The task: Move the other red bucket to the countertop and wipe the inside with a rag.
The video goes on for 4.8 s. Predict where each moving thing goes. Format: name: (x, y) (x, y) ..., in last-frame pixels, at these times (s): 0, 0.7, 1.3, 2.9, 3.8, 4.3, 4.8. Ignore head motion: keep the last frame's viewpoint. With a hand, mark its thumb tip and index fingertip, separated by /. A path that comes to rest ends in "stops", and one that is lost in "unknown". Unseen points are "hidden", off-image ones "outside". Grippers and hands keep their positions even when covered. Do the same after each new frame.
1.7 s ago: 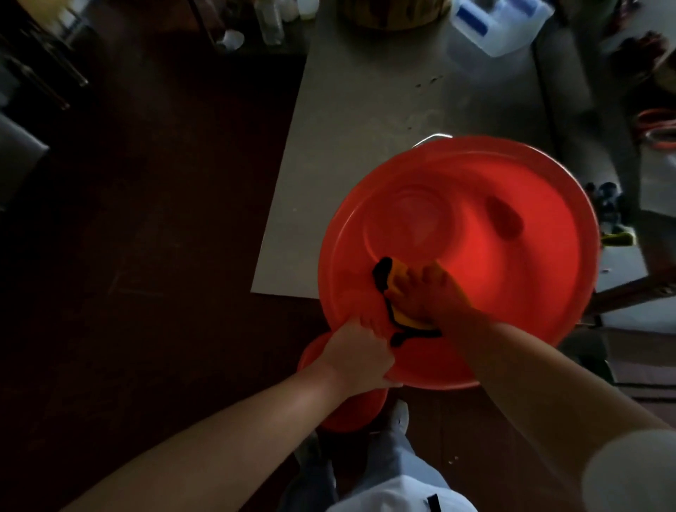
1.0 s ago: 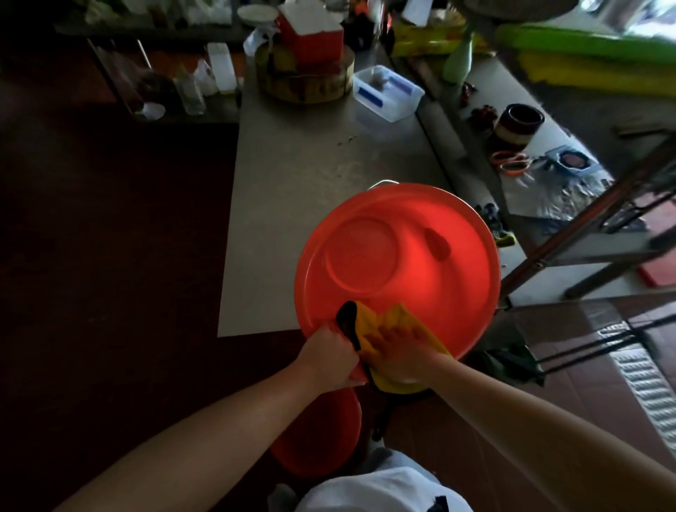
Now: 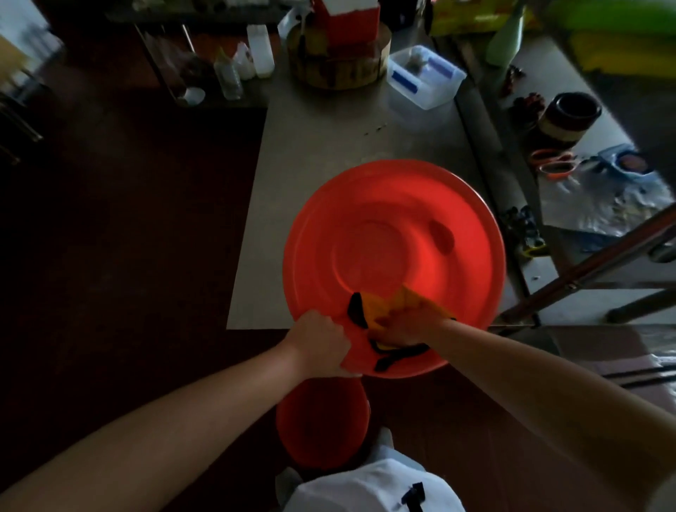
red plastic bucket with wire handle: (392, 267) (352, 276) (371, 277) (393, 293) (397, 305) (392, 301) (402, 291)
yellow rag with black trim: (396, 322) (369, 345) (377, 346) (411, 317) (388, 371) (392, 370) (386, 322)
left hand: (357, 373)/(326, 346) (263, 343)/(268, 310) (341, 393)/(309, 361) (339, 407)/(310, 376) (333, 403)/(310, 386) (336, 405)/(312, 374) (347, 401)/(314, 383)
right hand: (372, 330)/(382, 319) (363, 396)/(351, 342) (364, 391)/(366, 336) (385, 335)/(398, 338) (353, 369)/(364, 348) (358, 367)/(371, 345) (359, 319)/(365, 301)

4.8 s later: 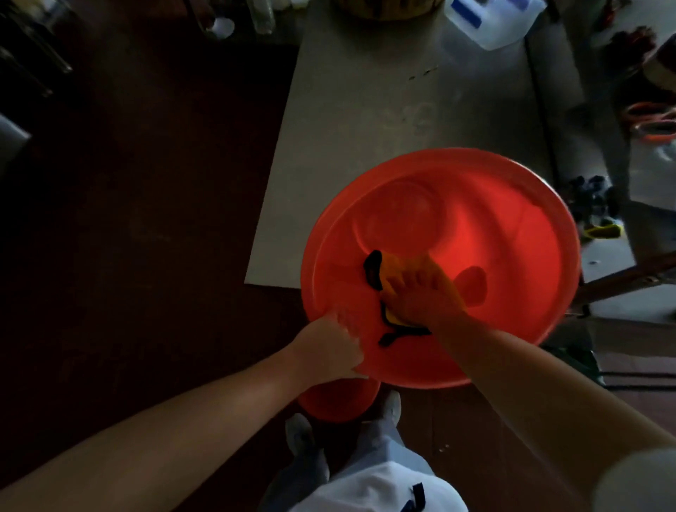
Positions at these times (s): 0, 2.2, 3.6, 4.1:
red plastic bucket with wire handle: (437, 265) (418, 244) (357, 199) (360, 193)
yellow rag with black trim: (412, 296) (417, 308) (391, 235) (356, 231)
left hand: (364, 375)/(330, 352) (365, 357)/(333, 326) (337, 266)/(304, 255) (321, 206)/(320, 183)
right hand: (383, 289)/(391, 270) (386, 312)/(394, 294) (400, 217)/(398, 216) (360, 197)/(367, 197)

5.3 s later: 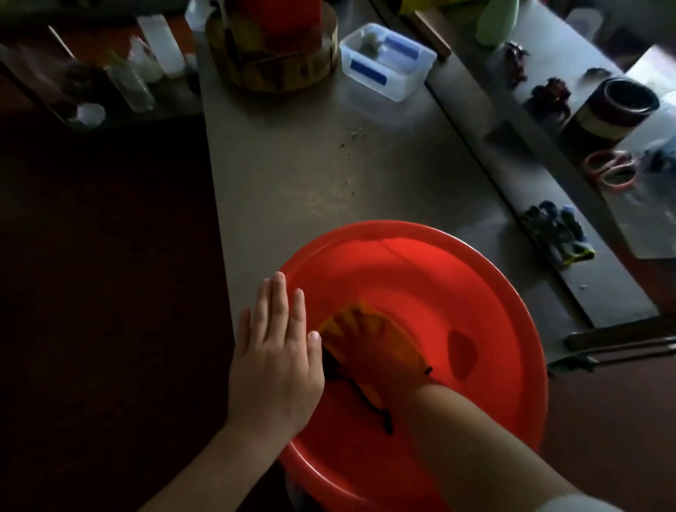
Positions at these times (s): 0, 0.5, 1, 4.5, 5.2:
yellow rag with black trim: (370, 348) (372, 356) (387, 359) hidden (382, 392)
left hand: (313, 331)/(293, 289) (314, 328)/(294, 288) (316, 327)/(296, 288) (311, 332)/(301, 299) (311, 330)/(301, 299)
right hand: (347, 366)/(338, 338) (343, 359)/(338, 324) (381, 350)/(366, 323) unknown

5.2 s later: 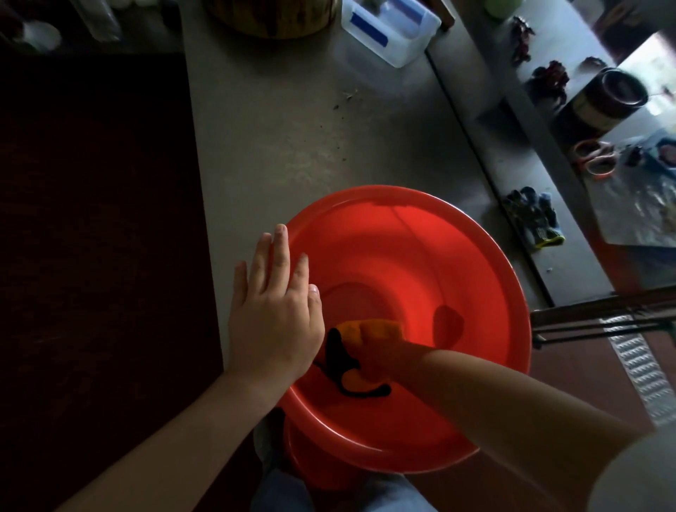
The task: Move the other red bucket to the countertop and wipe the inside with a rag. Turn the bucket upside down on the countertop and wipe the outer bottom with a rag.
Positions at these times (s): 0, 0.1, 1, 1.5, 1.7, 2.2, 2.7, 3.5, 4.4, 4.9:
red plastic bucket with wire handle: (391, 327) (394, 326) (394, 327) (393, 325) (393, 316) (392, 321) (392, 349) (392, 349) (398, 346) (413, 340)
yellow rag with black trim: (361, 354) (348, 358) (351, 325) (343, 344) (358, 337) (408, 302) (555, 348) (668, 426) (630, 487) (539, 449)
left hand: (307, 286)/(295, 255) (306, 285)/(294, 256) (308, 288)/(296, 258) (306, 284)/(297, 259) (308, 283)/(301, 261) (340, 275)/(330, 269) (526, 315)/(513, 300) outside/(632, 368) (486, 413)/(477, 379) (379, 357)/(357, 328)
right hand: (352, 375)/(352, 347) (342, 378)/(342, 366) (364, 293)/(362, 283) (352, 302)/(353, 284) (368, 301)/(360, 279) (444, 279)/(430, 246) (648, 290)/outside outside outside/(672, 423) (541, 387)/(523, 370)

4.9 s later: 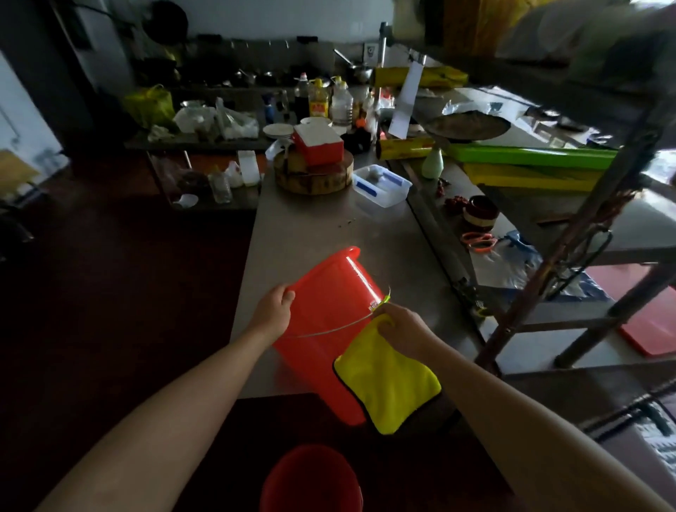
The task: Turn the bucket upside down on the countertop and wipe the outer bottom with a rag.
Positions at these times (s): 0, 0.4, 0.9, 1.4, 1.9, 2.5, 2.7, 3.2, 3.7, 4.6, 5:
red plastic bucket with wire handle: (336, 330) (320, 327) (310, 322) (312, 333) (315, 333) (314, 331) (312, 332) (313, 331) (311, 330) (306, 330) (310, 324)
yellow rag with black trim: (386, 375) (351, 370) (340, 362) (310, 305) (301, 307) (334, 288) (329, 292) (301, 322) (343, 312) (359, 326) (321, 359)
left hand: (287, 290)/(284, 285) (287, 335)/(273, 283) (254, 293)/(267, 271) (241, 291)/(258, 263) (249, 282)/(267, 259) (239, 292)/(263, 263) (239, 292)/(262, 261) (240, 291)/(261, 263) (233, 289)/(261, 259) stops
right hand: (380, 327)/(372, 319) (345, 324)/(338, 316) (338, 318)/(330, 312) (323, 267)/(325, 256) (263, 314)/(271, 279) (315, 267)/(323, 258) (306, 277)/(317, 260) (272, 330)/(269, 303) (317, 298)/(329, 279) (339, 309)/(353, 295) (298, 375)/(292, 344)

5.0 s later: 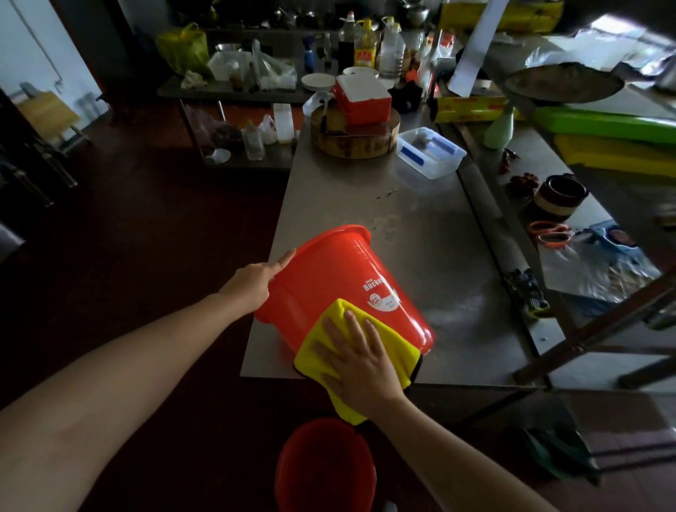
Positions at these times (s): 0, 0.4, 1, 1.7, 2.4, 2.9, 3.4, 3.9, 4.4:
red plastic bucket with wire handle: (343, 311) (345, 313) (343, 313) (341, 315) (333, 319) (334, 321) (322, 326) (321, 327) (315, 335)
yellow rag with black trim: (355, 359) (407, 339) (330, 307) (385, 350) (355, 317) (374, 356) (329, 286) (381, 349) (326, 294)
left hand: (263, 273)/(293, 243) (274, 273)/(295, 244) (271, 277)/(298, 245) (270, 279)/(296, 247) (269, 296)/(286, 267) (300, 247)/(305, 234) (276, 255)/(287, 240) (280, 261)/(284, 244) (253, 286)/(253, 281)
right hand: (329, 374)/(323, 338) (385, 329)/(397, 299) (299, 316)/(298, 286) (359, 355)/(364, 317) (331, 322)/(333, 285) (346, 357)/(349, 319) (301, 284)/(304, 251) (364, 349)/(363, 311) (298, 289)/(300, 256)

